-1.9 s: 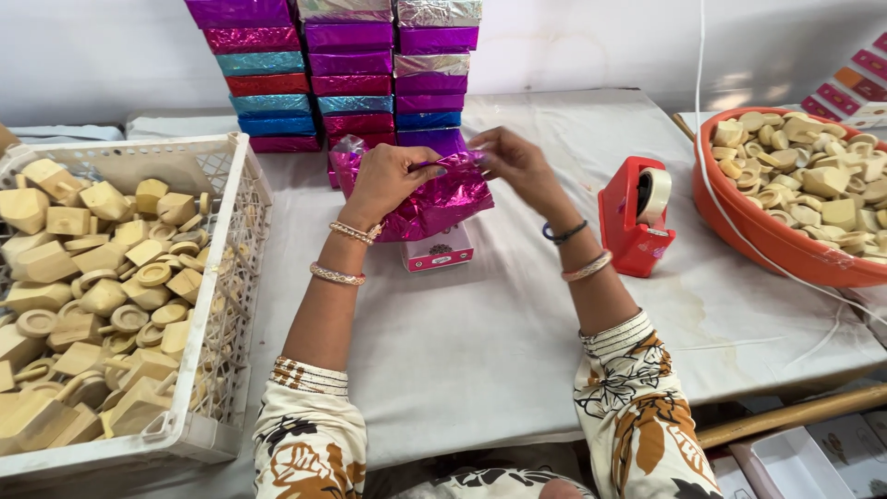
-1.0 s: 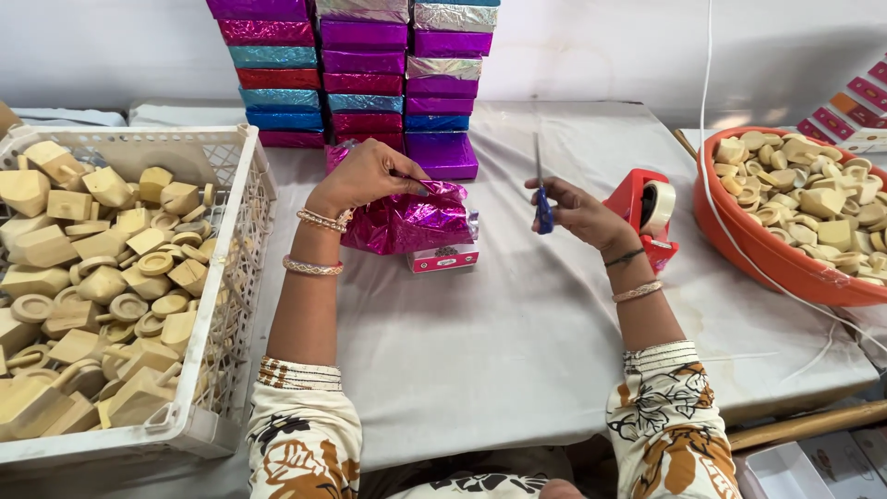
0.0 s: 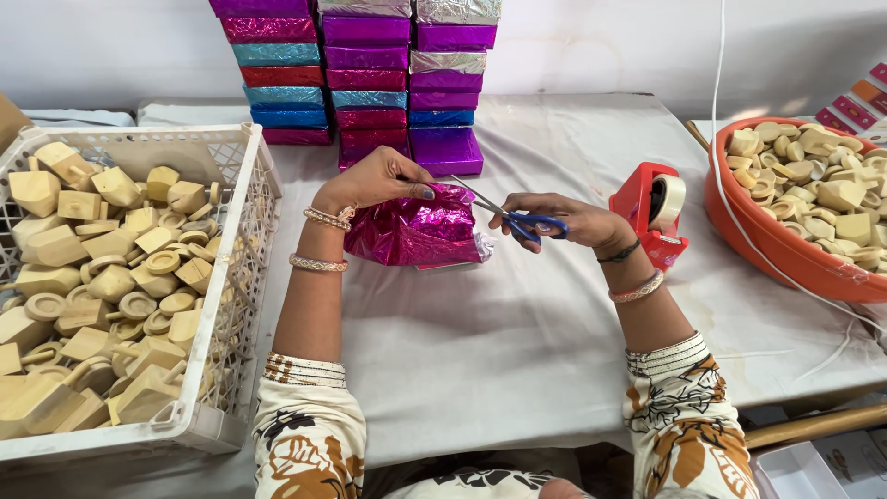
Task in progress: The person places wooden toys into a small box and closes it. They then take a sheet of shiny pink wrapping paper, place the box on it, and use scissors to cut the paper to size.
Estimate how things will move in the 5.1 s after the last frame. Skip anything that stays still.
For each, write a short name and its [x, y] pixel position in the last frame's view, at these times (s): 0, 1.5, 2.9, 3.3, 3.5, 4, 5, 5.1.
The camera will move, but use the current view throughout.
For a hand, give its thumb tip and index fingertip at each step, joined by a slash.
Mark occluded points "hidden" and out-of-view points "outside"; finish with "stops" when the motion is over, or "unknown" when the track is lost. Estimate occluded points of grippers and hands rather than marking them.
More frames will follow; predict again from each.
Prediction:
shiny pink and silver wrapping sheet: [416, 226] [431, 235] [438, 261] [440, 260] [441, 261] [435, 247] stops
blue-handled scissors: [507, 216] [521, 218] [527, 216] [528, 220] [529, 220] [522, 217] stops
left hand: [431, 195]/[436, 188] [453, 205]/[445, 183] [442, 209]/[445, 184] [435, 210]/[435, 196] [436, 202]/[446, 193] [441, 199]/[448, 194] [449, 211]/[453, 196] [452, 214]/[454, 200]
right hand: [541, 230]/[493, 227] [545, 233]/[508, 219] [552, 231]/[519, 217] [555, 243]/[521, 226] [552, 248]/[522, 228] [548, 238]/[516, 225] [552, 246]/[522, 225] [550, 246]/[516, 223]

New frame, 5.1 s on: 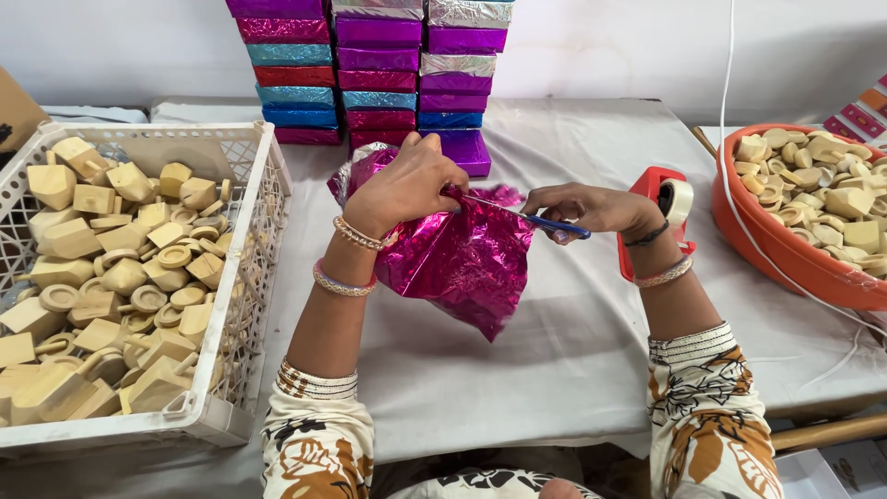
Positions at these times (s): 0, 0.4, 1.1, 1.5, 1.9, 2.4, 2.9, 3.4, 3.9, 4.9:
shiny pink and silver wrapping sheet: [446, 247] [442, 243] [431, 246] [431, 245] [428, 244] [428, 242] [415, 207] [421, 206] [413, 228] [419, 257]
blue-handled scissors: [528, 218] [529, 216] [521, 214] [503, 206] [491, 206] [498, 206] [495, 204] [499, 210] [490, 217] [480, 228]
left hand: [458, 214]/[461, 200] [459, 208]/[457, 190] [462, 206]/[460, 194] [455, 202]/[455, 192] [452, 204]/[447, 194] [440, 208]/[437, 185] [452, 205]/[449, 190] [465, 194]/[458, 177] [438, 190]/[442, 181] [444, 229]/[436, 216]
right hand: [555, 247]/[522, 224] [556, 241]/[523, 222] [543, 240]/[515, 225] [522, 233]/[495, 215] [512, 230]/[487, 216] [522, 230]/[497, 215] [517, 229]/[488, 211] [517, 235]/[489, 218] [505, 241]/[479, 224] [502, 252]/[472, 237]

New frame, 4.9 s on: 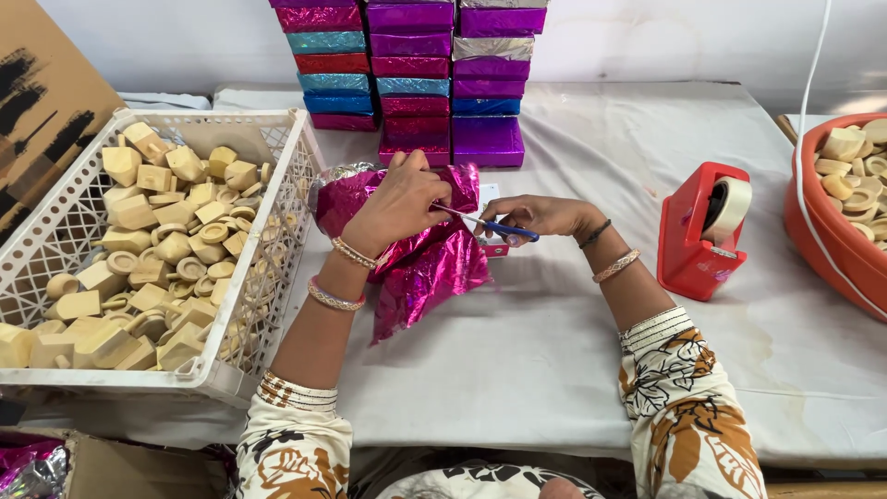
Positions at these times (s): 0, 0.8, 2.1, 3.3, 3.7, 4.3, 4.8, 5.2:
left hand: [446, 223]/[438, 210] [430, 220]/[430, 182] [431, 217]/[424, 204] [420, 211]/[417, 194] [429, 213]/[424, 198] [425, 217]/[425, 183] [421, 199]/[412, 184] [422, 195]/[428, 170]

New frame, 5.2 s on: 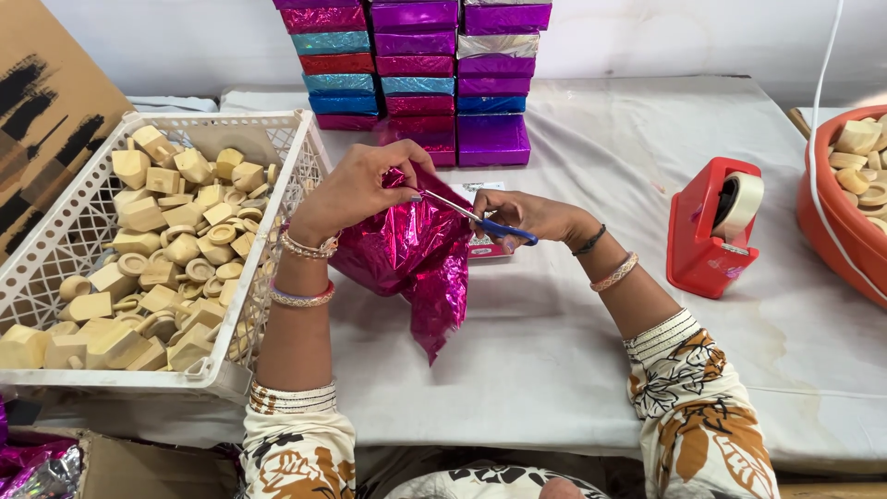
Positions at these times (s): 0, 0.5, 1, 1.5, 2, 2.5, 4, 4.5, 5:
shiny pink and silver wrapping sheet: [413, 241] [412, 244] [409, 245] [410, 244] [410, 247] [409, 230] [408, 225] stops
left hand: [420, 196]/[425, 172] [423, 200]/[417, 186] [413, 207]/[407, 183] [410, 196]/[408, 177] [423, 201]/[414, 187] [407, 201]/[411, 143] [414, 200]/[413, 130] [415, 198]/[410, 127] [420, 205]/[417, 132]

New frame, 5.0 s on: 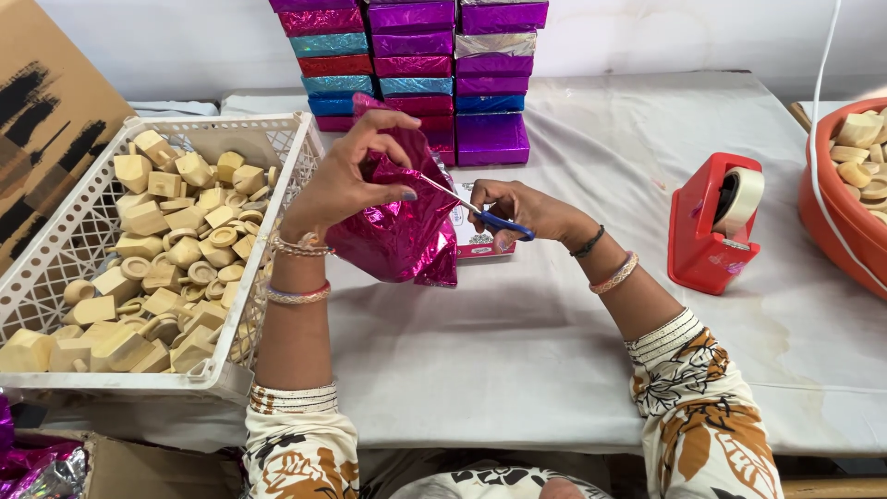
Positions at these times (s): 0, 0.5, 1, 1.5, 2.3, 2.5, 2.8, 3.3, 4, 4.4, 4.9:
shiny pink and silver wrapping sheet: [402, 219] [407, 225] [405, 218] [403, 223] [401, 231] [407, 233] [409, 234] [412, 238] [413, 230] [422, 234] [446, 186]
blue-handled scissors: [480, 213] [481, 215] [481, 217] [484, 211] [481, 215] [483, 217] [482, 217] [492, 212] [591, 208] [583, 205] [583, 205]
left hand: [419, 201]/[415, 128] [430, 202]/[431, 143] [420, 196]/[414, 123] [417, 192]/[408, 118] [441, 207]/[448, 148] [444, 210]/[449, 153] [450, 216]/[453, 159] [448, 220]/[453, 162] [428, 176]/[434, 168] [459, 176]/[454, 166] [444, 184]/[449, 157]
right hand: [491, 254]/[478, 223] [505, 250]/[476, 225] [507, 257]/[476, 224] [505, 247]/[483, 216] [494, 255]/[481, 221] [493, 252]/[481, 222] [494, 257]/[484, 225] [502, 248]/[492, 220] [589, 220]/[582, 186] [470, 217]/[458, 181] [521, 175]/[519, 164]

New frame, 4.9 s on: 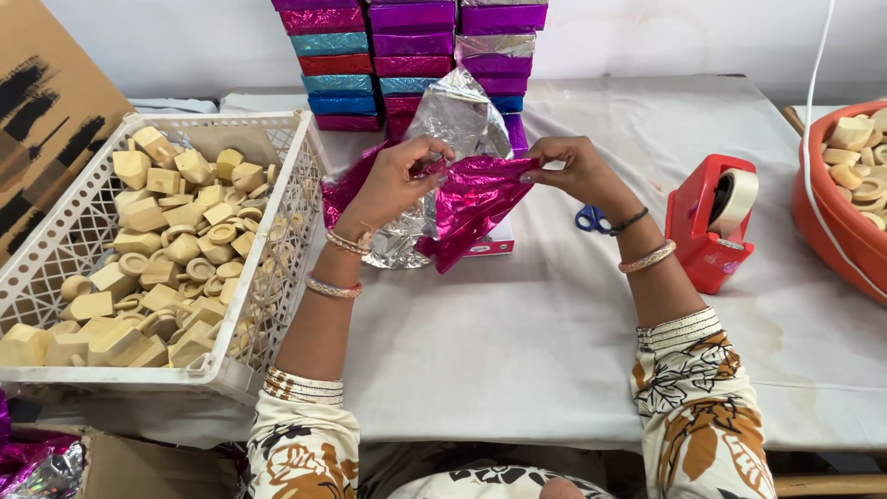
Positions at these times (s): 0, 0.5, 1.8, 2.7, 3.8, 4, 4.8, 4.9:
shiny pink and silver wrapping sheet: [450, 187] [468, 185] [459, 230] [465, 188] [470, 212] [473, 214] [487, 198] [487, 194]
pink and silver foil piece: hidden hidden [373, 179] [333, 161] [371, 214] [359, 225] outside outside
left hand: [449, 184]/[454, 158] [433, 161]/[445, 149] [478, 196]/[474, 181] [434, 166]/[432, 147] [362, 220]/[353, 193] [299, 226]/[301, 228] outside outside
right hand: [524, 178]/[522, 167] [530, 199]/[532, 191] [489, 194]/[485, 192] [515, 186]/[515, 196] [541, 253]/[531, 254] [543, 251]/[532, 251] [547, 233]/[543, 234] [544, 230]/[543, 230]

